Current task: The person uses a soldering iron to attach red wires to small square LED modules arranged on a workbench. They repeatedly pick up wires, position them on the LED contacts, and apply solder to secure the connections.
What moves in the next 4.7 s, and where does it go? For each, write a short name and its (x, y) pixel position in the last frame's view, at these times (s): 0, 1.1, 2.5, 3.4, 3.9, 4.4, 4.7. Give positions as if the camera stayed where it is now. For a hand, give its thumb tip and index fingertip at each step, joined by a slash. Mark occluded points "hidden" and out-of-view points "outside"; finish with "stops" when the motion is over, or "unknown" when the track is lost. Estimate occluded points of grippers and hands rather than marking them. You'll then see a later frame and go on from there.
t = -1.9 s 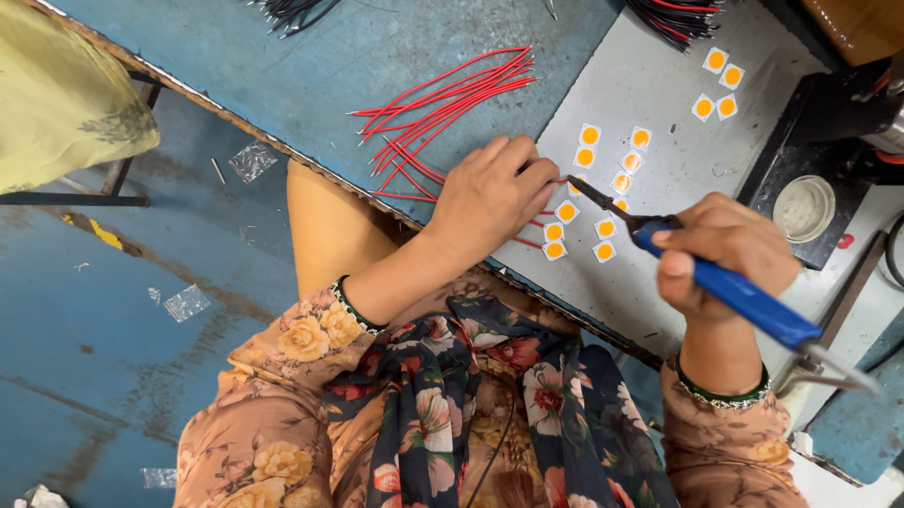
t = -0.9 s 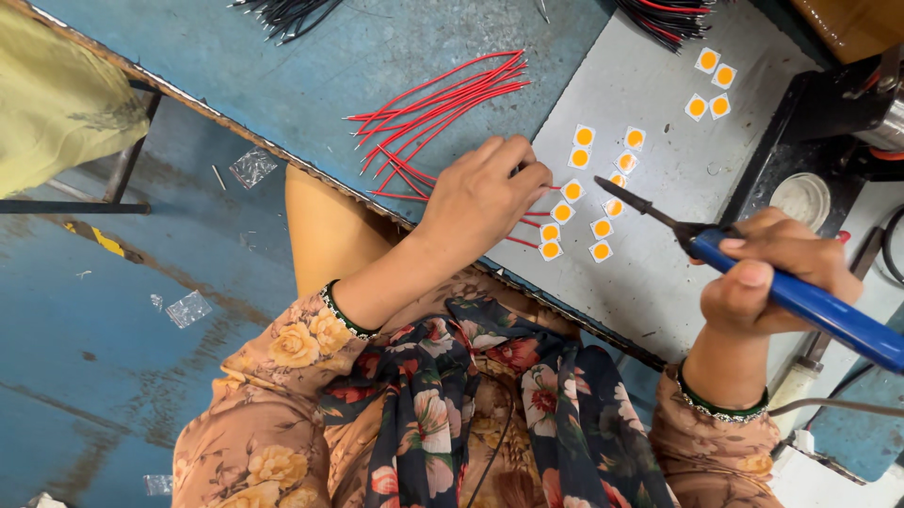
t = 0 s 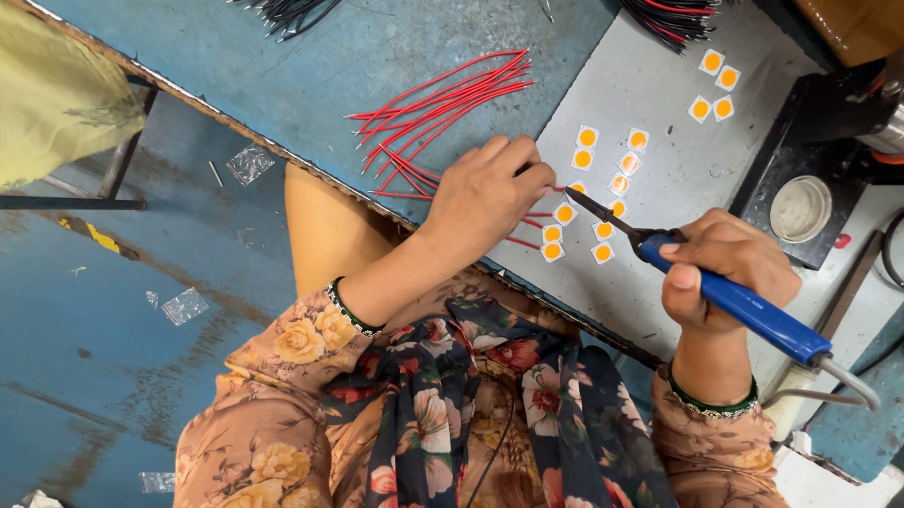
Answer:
blue soldering iron: (689, 265) (681, 269) (767, 246) (818, 232) (846, 235) (873, 236) (846, 241)
bunch of LED modules with red wires: (530, 230) (530, 230) (530, 230) (515, 200) hidden hidden hidden
left hand: (547, 190)/(545, 184) (542, 190)/(542, 180) (543, 205)/(543, 186) (476, 190)/(473, 184) unknown
right hand: (678, 262)/(692, 249) (666, 263)/(683, 256) (807, 242)/(807, 230) (890, 247)/(873, 232) outside/(892, 241) outside outside/(897, 237)

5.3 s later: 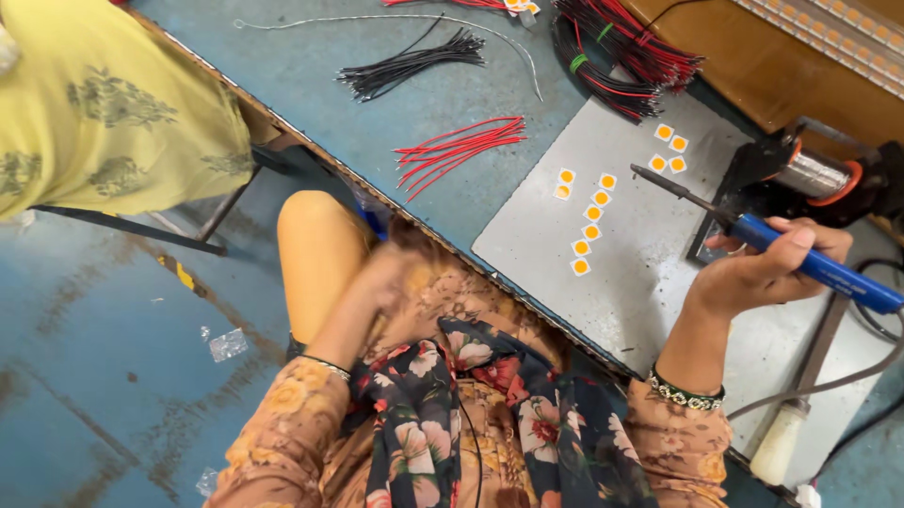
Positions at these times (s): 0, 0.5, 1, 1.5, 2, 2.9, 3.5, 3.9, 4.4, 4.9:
blue soldering iron: (760, 236) (756, 234) (786, 248) (767, 243) (771, 245) (778, 336) (710, 351) (701, 345) (697, 339) (684, 331)
red wire: hidden hidden hidden hidden hidden (519, 248) (510, 258) stops
red wire: hidden hidden hidden hidden hidden (523, 248) (509, 254) stops
left hand: (424, 254)/(425, 238) (337, 198)/(327, 178) (294, 194)/(287, 179) (480, 159)/(473, 135) (482, 141)/(473, 132) (551, 270)/(549, 253) (542, 277)/(548, 260) stops
right hand: (809, 231)/(793, 229) (801, 229)/(781, 233) (845, 253)/(819, 248) (822, 240)/(803, 244) (829, 249)/(810, 248) (856, 358)/(808, 348) (722, 355)/(717, 348) (712, 350)/(710, 344) (700, 335)/(700, 332) (688, 328)/(687, 329)

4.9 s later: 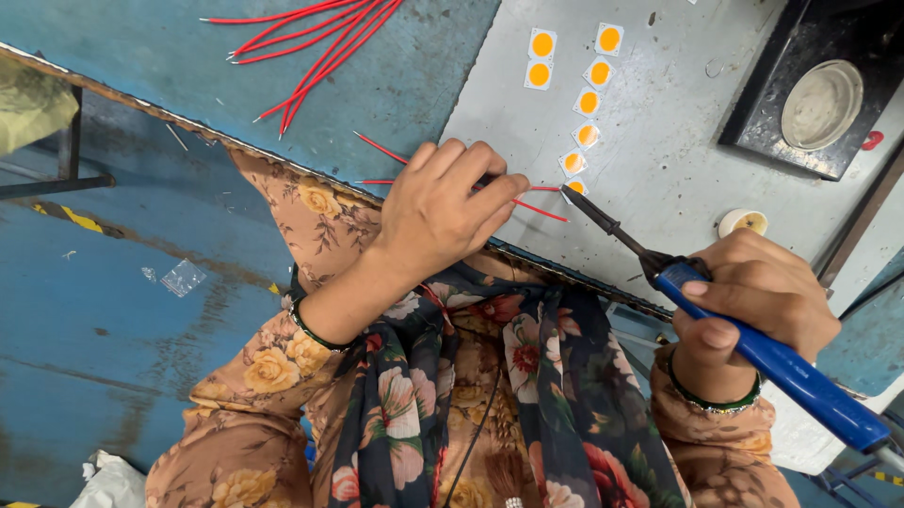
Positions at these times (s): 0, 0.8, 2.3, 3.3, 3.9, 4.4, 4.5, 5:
blue soldering iron: (710, 305) (702, 310) (710, 307) (763, 290) (714, 284) (696, 288) (694, 290) (686, 291)
red wire: (459, 181) (465, 181) (462, 175) (448, 160) stops
left hand: (510, 200)/(522, 181) (525, 197)/(529, 187) (524, 192)/(521, 187) (505, 167)/(520, 160) (508, 171)/(517, 163) stops
right hand: (717, 318)/(717, 286) (699, 324)/(700, 289) (703, 322)/(715, 285) (800, 308)/(819, 286) (713, 304)/(726, 259) (681, 300)/(700, 270) (672, 302)/(692, 269) (664, 307)/(685, 267)

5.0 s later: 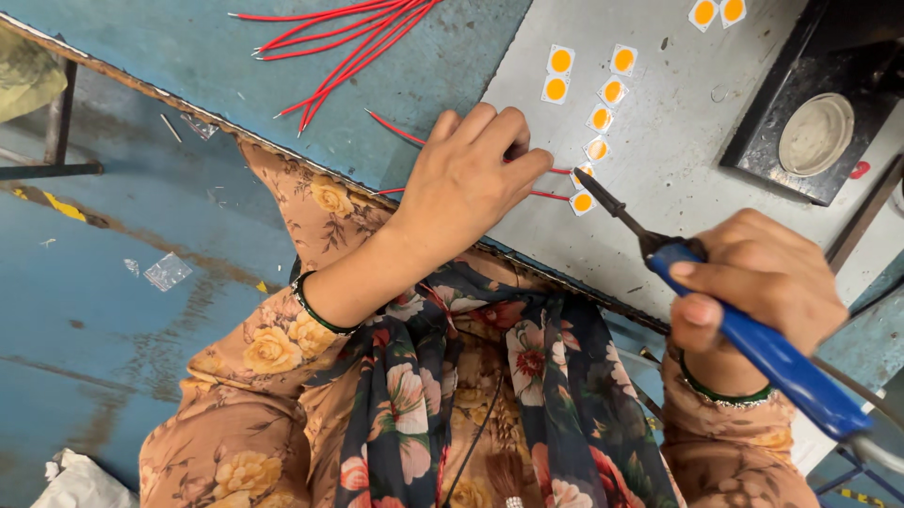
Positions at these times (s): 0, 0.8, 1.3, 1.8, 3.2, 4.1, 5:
blue soldering iron: (706, 286) (704, 281) (738, 290) (781, 234) (824, 254) (803, 271) (748, 249)
left hand: (530, 177)/(535, 170) (534, 173)/(534, 167) (530, 165)/(529, 162) (532, 172)/(537, 162) (415, 14)/outside (553, 146)/(552, 133) (545, 149)/(546, 139)
right hand: (688, 300)/(702, 265) (679, 287)/(697, 256) (716, 276)/(726, 262) (819, 224)/(804, 209) (895, 283)/(869, 262) (837, 288)/(832, 251) (762, 257)/(761, 227)

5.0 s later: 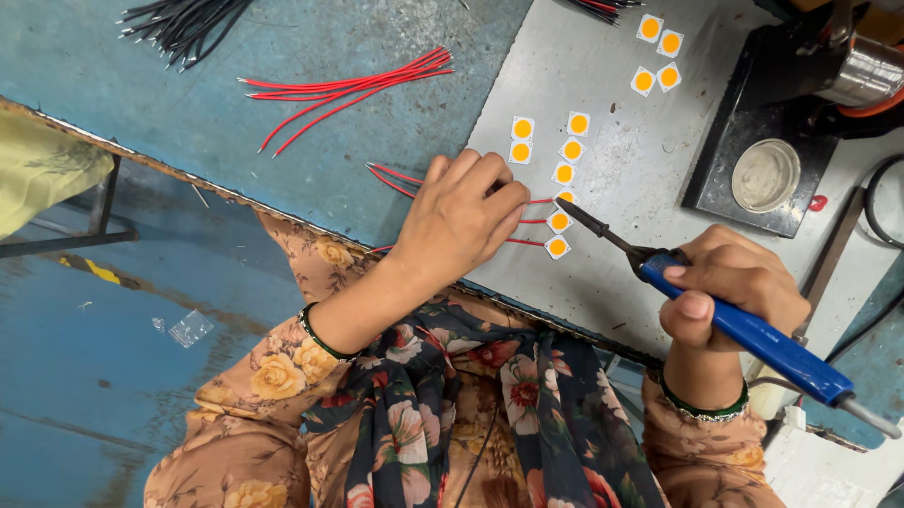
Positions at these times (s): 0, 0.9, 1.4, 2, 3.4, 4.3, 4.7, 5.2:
blue soldering iron: (692, 291) (685, 289) (688, 291) (680, 289) (687, 293) (761, 278) (784, 266) (759, 244)
red wire: hidden hidden hidden hidden hidden hidden (344, 77) (463, 189)
left hand: (519, 210)/(518, 202) (517, 213)/(517, 205) (518, 212)/(518, 205) (517, 212)/(515, 205) (522, 215)/(522, 201) (464, 154)/(454, 119) (411, 70)/(396, 62) (522, 199)/(530, 188)
right hand: (700, 297)/(704, 272) (689, 295)/(697, 273) (692, 296)/(703, 273) (677, 292)/(683, 273) (694, 292)/(706, 275) (826, 288)/(812, 276) (862, 281)/(837, 269) (809, 243)/(827, 240)

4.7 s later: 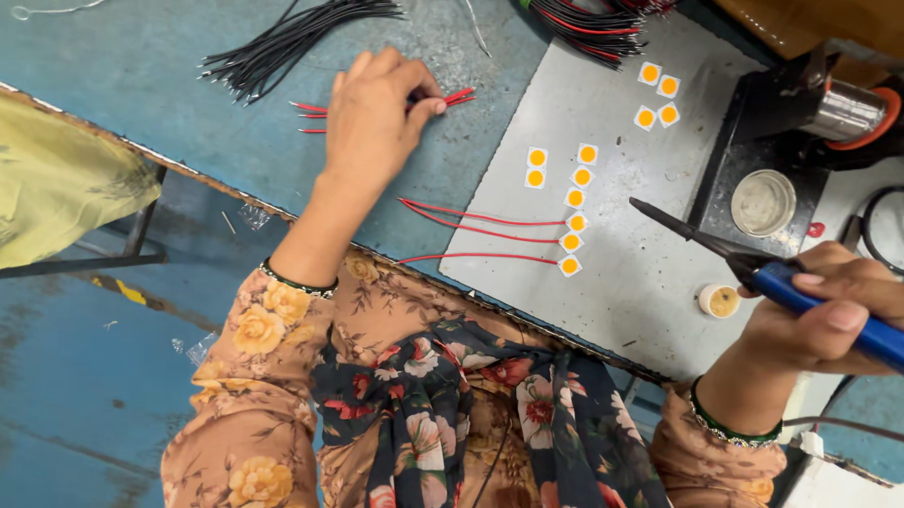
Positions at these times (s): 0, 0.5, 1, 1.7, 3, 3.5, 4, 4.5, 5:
blue soldering iron: (784, 285) (759, 264) (737, 266) (690, 273) (696, 267) (684, 268) (706, 276) (733, 271) (756, 253)
red wire: (384, 109) (485, 208) (483, 210) (482, 208) (480, 208) (480, 209) (480, 208) (480, 207) (494, 212)
left hand: (443, 104)/(431, 97) (539, 219)/(547, 208) (539, 213)/(541, 200) (535, 210)/(538, 199) (537, 213)/(534, 202) (537, 212)/(534, 201) (539, 207)/(533, 201) (540, 206)/(533, 200) (443, 116)/(430, 86)
right hand: (855, 298)/(834, 289) (805, 262)/(823, 262) (769, 271)/(787, 259) (687, 271)/(688, 249) (706, 268)/(703, 246) (683, 266)/(686, 248) (722, 286)/(726, 259) (765, 273)/(769, 258) (818, 268)/(802, 251)

